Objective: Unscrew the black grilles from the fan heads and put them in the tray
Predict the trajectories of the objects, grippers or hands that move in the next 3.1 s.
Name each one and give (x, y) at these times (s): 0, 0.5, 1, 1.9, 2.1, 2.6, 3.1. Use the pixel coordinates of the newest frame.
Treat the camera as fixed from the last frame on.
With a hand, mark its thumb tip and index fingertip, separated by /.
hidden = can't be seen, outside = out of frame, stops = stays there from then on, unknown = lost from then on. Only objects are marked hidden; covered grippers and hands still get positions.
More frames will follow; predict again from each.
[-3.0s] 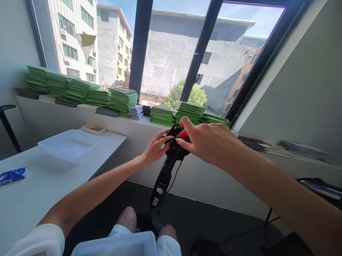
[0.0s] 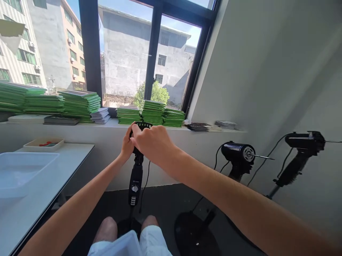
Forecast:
right hand: (132, 139)/(135, 129) (138, 134)/(141, 128) (139, 132)/(146, 126) (134, 130)/(140, 122) (135, 129)/(144, 124) (134, 132)/(139, 121) (137, 133)/(141, 126)

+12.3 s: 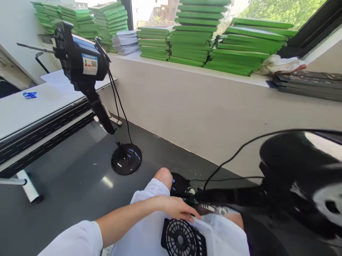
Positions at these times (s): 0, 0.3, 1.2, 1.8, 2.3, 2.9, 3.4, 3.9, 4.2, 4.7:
black round fan grille: (183, 238) (183, 238) (168, 224) (198, 249) (300, 195) (290, 173) (288, 166) (291, 164) (295, 165) (296, 165)
translucent white plastic tray: (168, 236) (172, 239) (189, 253) stops

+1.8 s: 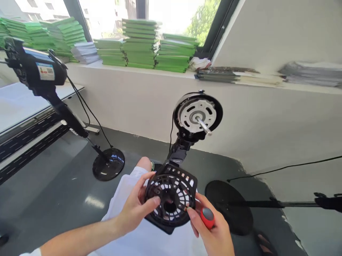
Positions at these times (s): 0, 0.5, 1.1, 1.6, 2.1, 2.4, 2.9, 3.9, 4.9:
red-handled screwdriver: (207, 217) (280, 151) (248, 132) (240, 126) (231, 126) (229, 129) (224, 132) (231, 125) (233, 126)
black round fan grille: (170, 199) (206, 133) (202, 123) (200, 119) (201, 117) (202, 116) (201, 116) (202, 114) (206, 112)
left hand: (160, 196)/(158, 176) (192, 127)/(188, 101) (190, 115)/(189, 98) (181, 106)/(191, 92) (187, 115)/(187, 95) (196, 99)/(203, 86) (202, 101)/(207, 90) (191, 96)/(203, 90) (188, 99)/(200, 86)
right hand: (189, 205)/(184, 193) (243, 142)/(239, 125) (228, 122)/(226, 117) (221, 116)/(223, 111) (215, 120)/(223, 108) (214, 122)/(221, 110) (211, 124)/(218, 113) (217, 117)/(220, 106) (221, 117)/(223, 107)

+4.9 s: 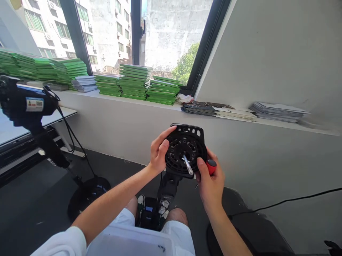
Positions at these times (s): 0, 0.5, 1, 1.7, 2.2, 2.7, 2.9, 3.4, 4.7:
red-handled screwdriver: (211, 167) (199, 229) outside outside outside outside outside (219, 187) (206, 157)
small metal screw: hidden hidden hidden hidden outside outside (170, 249) (197, 170) hidden
left hand: (165, 141)/(176, 129) (124, 180)/(135, 161) outside outside/(160, 254) outside/(162, 253) (161, 251)/(163, 226) (170, 252)/(173, 242) (161, 145)/(158, 128) (174, 145)/(181, 132)

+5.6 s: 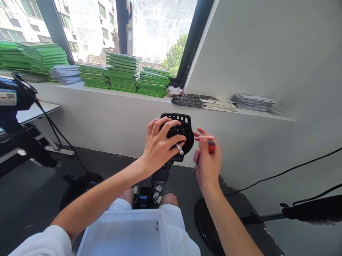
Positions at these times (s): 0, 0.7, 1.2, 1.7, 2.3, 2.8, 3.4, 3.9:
red-handled screwdriver: (217, 150) (266, 167) (256, 177) (231, 187) (247, 187) (218, 161) (229, 163) (233, 163)
left hand: (182, 140)/(184, 139) (184, 141)/(186, 138) (184, 140)/(185, 138) (184, 140)/(186, 138) (184, 140)/(186, 138) (184, 140)/(185, 137) (182, 141)/(185, 137) (180, 142)/(175, 115)

